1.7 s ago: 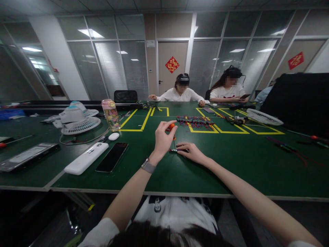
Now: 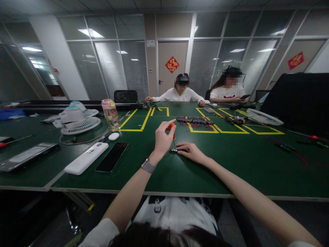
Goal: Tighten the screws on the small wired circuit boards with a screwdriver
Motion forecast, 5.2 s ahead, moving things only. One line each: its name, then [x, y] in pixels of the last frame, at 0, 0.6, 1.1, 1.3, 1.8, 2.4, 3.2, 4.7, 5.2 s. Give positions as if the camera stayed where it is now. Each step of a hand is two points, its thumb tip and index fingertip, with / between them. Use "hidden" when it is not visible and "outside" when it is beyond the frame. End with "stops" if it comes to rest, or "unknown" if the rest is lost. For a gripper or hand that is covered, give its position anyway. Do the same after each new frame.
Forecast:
left hand: [175, 126]/[177, 120] [173, 125]/[175, 119] [173, 125]/[176, 118] [177, 127]/[178, 121] [175, 126]/[177, 121] [177, 127]/[179, 121] [177, 127]/[178, 121] [182, 130]/[185, 124] [179, 129]/[179, 122]

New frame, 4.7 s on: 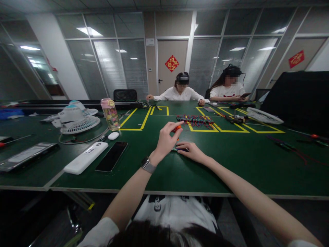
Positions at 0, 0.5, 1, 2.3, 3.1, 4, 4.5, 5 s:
left hand: [182, 129]/[184, 123] [179, 128]/[179, 121] [176, 126]/[178, 119] [175, 126]/[178, 117] [174, 125]/[178, 118] [178, 127]/[181, 119] [180, 128]/[181, 121] [176, 126]/[179, 120]

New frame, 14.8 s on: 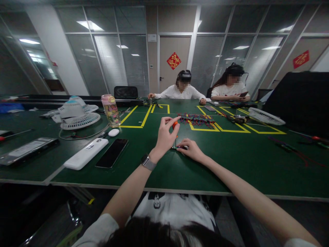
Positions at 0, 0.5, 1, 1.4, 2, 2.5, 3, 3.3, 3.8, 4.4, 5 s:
orange-handled screwdriver: [176, 131] [177, 131] [175, 131] [167, 126] [168, 126] [166, 142] stops
left hand: [179, 125]/[181, 118] [179, 125]/[182, 117] [177, 127]/[178, 116] [166, 118]/[162, 110] [167, 118]/[162, 109] [176, 147]/[175, 145] stops
right hand: [177, 149]/[176, 148] [178, 149]/[176, 148] [178, 150]/[176, 147] [180, 144]/[178, 140] [181, 142]/[180, 143] [181, 143]/[180, 145] [181, 142]/[181, 144] [182, 142]/[180, 142] [183, 142]/[181, 143] [182, 142]/[181, 144] [178, 151]/[177, 153]

